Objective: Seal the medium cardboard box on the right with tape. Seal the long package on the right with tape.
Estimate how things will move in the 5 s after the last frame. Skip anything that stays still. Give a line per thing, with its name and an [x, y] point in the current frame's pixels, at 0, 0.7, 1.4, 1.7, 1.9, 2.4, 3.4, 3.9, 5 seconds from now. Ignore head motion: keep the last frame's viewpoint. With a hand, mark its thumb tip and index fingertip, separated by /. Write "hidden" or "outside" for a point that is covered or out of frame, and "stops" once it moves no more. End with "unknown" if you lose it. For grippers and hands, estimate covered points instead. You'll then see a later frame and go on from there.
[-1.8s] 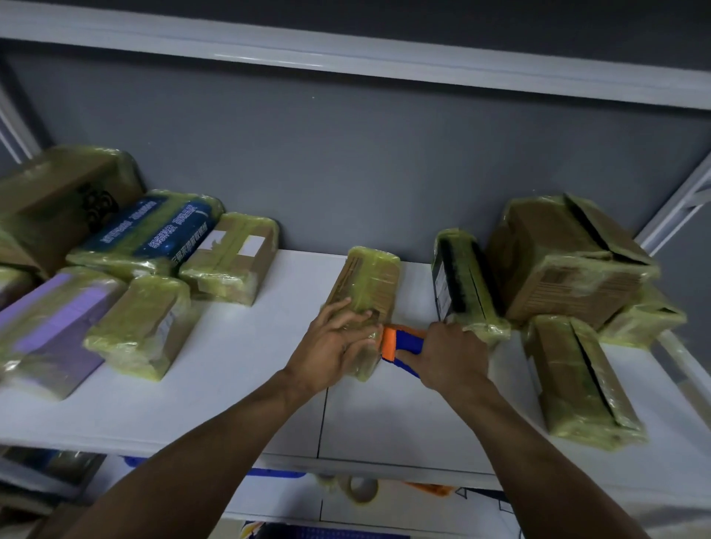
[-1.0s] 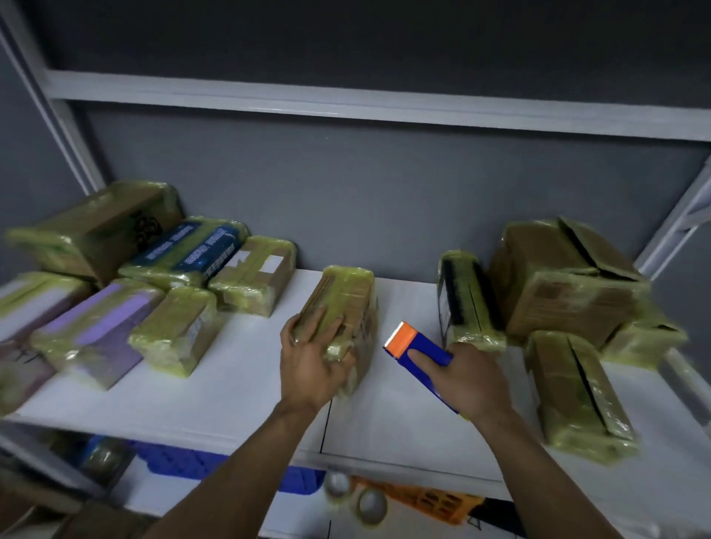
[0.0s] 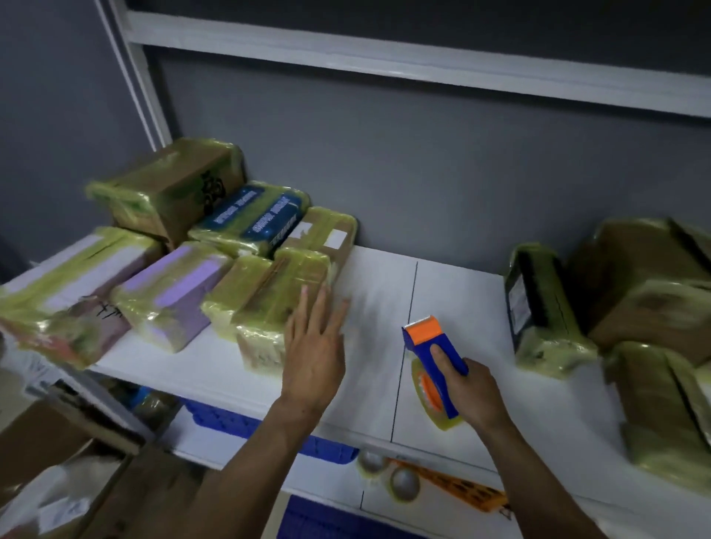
long black package with yellowish tape: [544, 311] [548, 305] [455, 321] [452, 332] [463, 373] [476, 387] stops
blue and orange tape dispenser: [435, 367] [618, 409] [546, 368] [516, 338] [498, 323] [456, 325] [462, 336] [469, 341] [459, 349]
left hand: [337, 336]/[345, 296] [586, 338]/[554, 303] [419, 321]/[421, 312] [428, 356]/[418, 320] [417, 383]/[423, 341] [437, 389]/[420, 331] [409, 320]/[412, 324] [369, 329]/[373, 332] [396, 365]/[374, 352]
right hand: [434, 349]/[448, 386] [634, 391]/[623, 436] [552, 346]/[558, 388] [521, 317]/[522, 353] [500, 298]/[503, 332] [447, 298]/[467, 331] [456, 317]/[470, 340] [455, 320]/[483, 342] [441, 316]/[465, 326]

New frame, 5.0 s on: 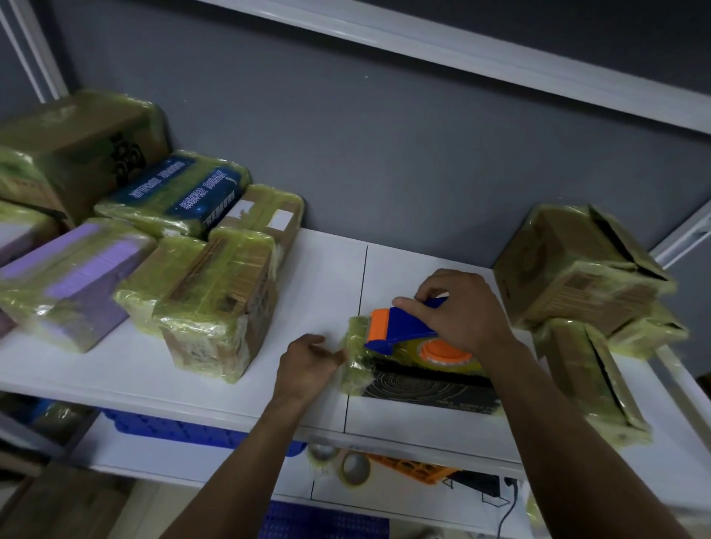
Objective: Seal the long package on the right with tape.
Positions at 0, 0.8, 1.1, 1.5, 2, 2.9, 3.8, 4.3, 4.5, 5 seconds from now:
long black package with yellowish tape: [424, 371] [422, 375] [415, 373] [418, 371] [424, 370] [411, 359] [402, 356] [397, 347] stops
blue and orange tape dispenser: [413, 332] [407, 324] [400, 319] [417, 320] [423, 329] [428, 328] [439, 334] [430, 325] [434, 326] [441, 336]
left hand: [348, 352]/[325, 339] [343, 337]/[349, 322] [359, 348]/[340, 305] [353, 355]/[339, 311] [378, 375]/[364, 306] [358, 354]/[352, 297] [374, 362]/[367, 302] [387, 366]/[377, 303] [386, 364]/[377, 304] [396, 379]/[387, 303]
right hand: [396, 299]/[418, 308] [408, 317]/[400, 292] [403, 306]/[403, 282] [419, 307]/[414, 283] [417, 322]/[415, 299] [419, 320]/[422, 304] [431, 327]/[435, 305] [423, 316]/[430, 307] [430, 314]/[431, 297] [435, 325]/[437, 304]

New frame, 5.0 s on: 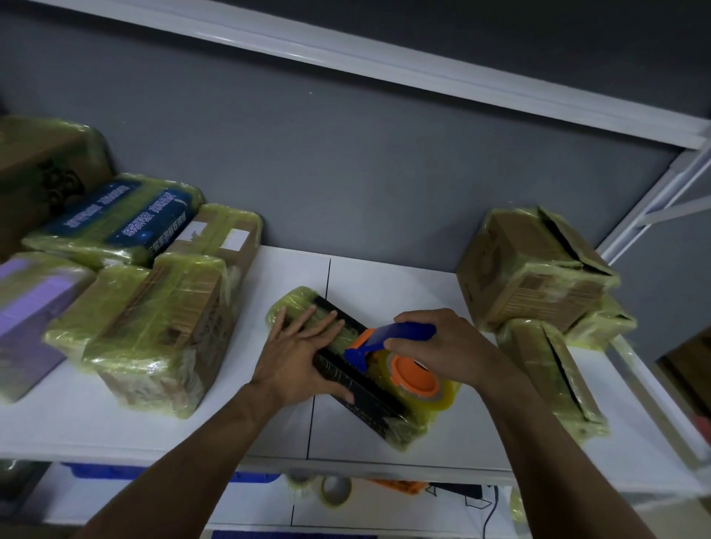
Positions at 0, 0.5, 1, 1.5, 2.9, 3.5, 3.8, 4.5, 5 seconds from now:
long black package with yellowish tape: [353, 367] [352, 366] [352, 360] [354, 350] [343, 328] [343, 316] [346, 311] [345, 309] [353, 309]
blue and orange tape dispenser: [397, 350] [405, 347] [410, 349] [436, 361] [427, 364] [443, 371] [439, 374] [435, 388] [455, 436]
left hand: [355, 398]/[345, 319] [359, 391]/[349, 330] [359, 387]/[354, 322] [359, 379]/[359, 314] [376, 402]/[378, 317] [383, 379]/[380, 317] [380, 376]/[392, 326] [382, 376]/[388, 327] [395, 358]/[391, 324]
right hand: [388, 341]/[392, 318] [396, 337]/[398, 316] [398, 339]/[402, 331] [424, 348]/[428, 334] [417, 355]/[415, 337] [431, 359]/[436, 343] [431, 371]/[436, 351] [418, 377]/[426, 337] [444, 423]/[438, 400]

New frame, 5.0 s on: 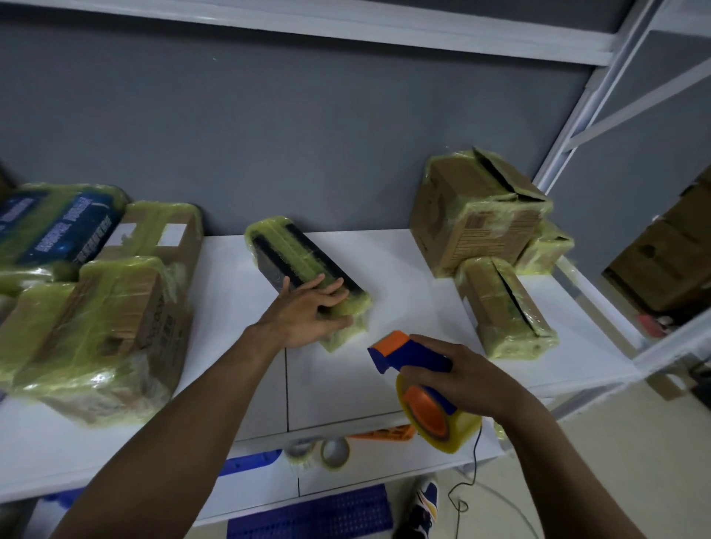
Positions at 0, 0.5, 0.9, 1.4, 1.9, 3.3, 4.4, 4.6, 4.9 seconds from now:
long black package with yellowish tape: [306, 280] [305, 277] [303, 276] [295, 278] [299, 294] [303, 301] stops
blue and orange tape dispenser: [418, 376] [386, 360] [375, 346] [396, 337] [412, 351] [376, 406] [364, 397] [370, 384] [353, 370]
left hand: [354, 318]/[348, 287] [354, 320]/[344, 284] [357, 310]/[345, 286] [348, 326]/[331, 290] [323, 354]/[319, 312] [331, 372]/[341, 381] [279, 366]/[282, 362] [254, 354]/[254, 351] [255, 359]/[248, 359]
right hand: [405, 366]/[398, 347] [370, 351]/[375, 351] [359, 345]/[365, 344] [378, 322]/[388, 322] [407, 339]/[418, 373] [385, 418]/[382, 407] [366, 407]/[376, 399] [369, 391]/[390, 390] [348, 379]/[381, 374]

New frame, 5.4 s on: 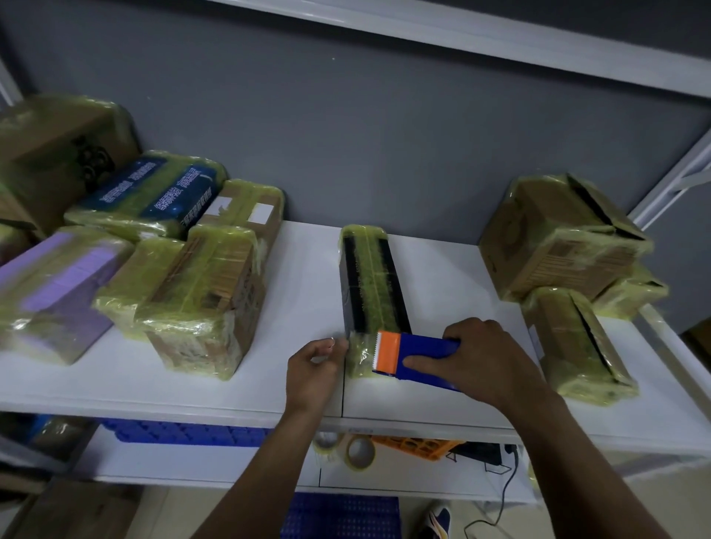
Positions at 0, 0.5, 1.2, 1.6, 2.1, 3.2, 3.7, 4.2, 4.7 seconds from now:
long black package with yellowish tape: [373, 297] [373, 297] [377, 296] [376, 294] [379, 292] [371, 289] [366, 290] [366, 286] [363, 284]
blue and orange tape dispenser: [420, 359] [420, 357] [421, 358] [436, 356] [435, 355] [439, 359] [444, 364] [403, 350] [396, 347]
left hand: [342, 340]/[341, 345] [345, 345]/[347, 328] [365, 359]/[369, 334] [350, 347]/[361, 330] [372, 352]/[377, 335] [346, 355]/[385, 331] [347, 344]/[362, 327] [371, 349]/[361, 329] [369, 345]/[364, 330]
right hand: [406, 361]/[440, 353] [404, 359]/[439, 345] [408, 362]/[439, 356] [425, 360]/[459, 354] [424, 358]/[455, 352] [431, 361]/[460, 363] [435, 363]/[470, 367] [394, 349]/[431, 353] [388, 346]/[425, 351]

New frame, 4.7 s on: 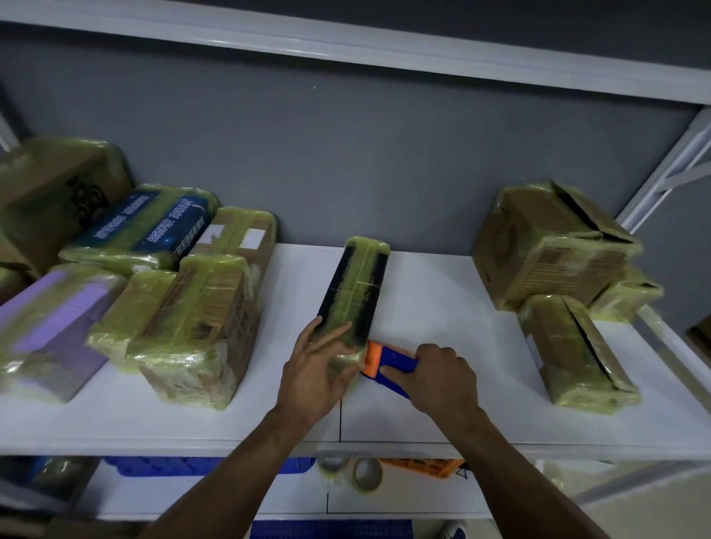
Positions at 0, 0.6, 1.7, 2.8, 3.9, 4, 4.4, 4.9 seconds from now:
blue and orange tape dispenser: [391, 366] [433, 344] [486, 369] [436, 381] [389, 401] [387, 405] [393, 401] [384, 377]
left hand: [363, 366]/[358, 350] [373, 374]/[336, 333] [394, 317]/[360, 303] [359, 360]/[365, 343] [333, 389]/[337, 370] [331, 390]/[332, 369] [314, 379]/[316, 365] [290, 351]/[292, 332]
right hand: [382, 366]/[420, 368] [428, 345]/[453, 370] [490, 351]/[487, 390] [441, 371]/[445, 401] [389, 394]/[406, 411] [383, 400]/[400, 411] [387, 398]/[412, 407] [380, 380]/[411, 381]

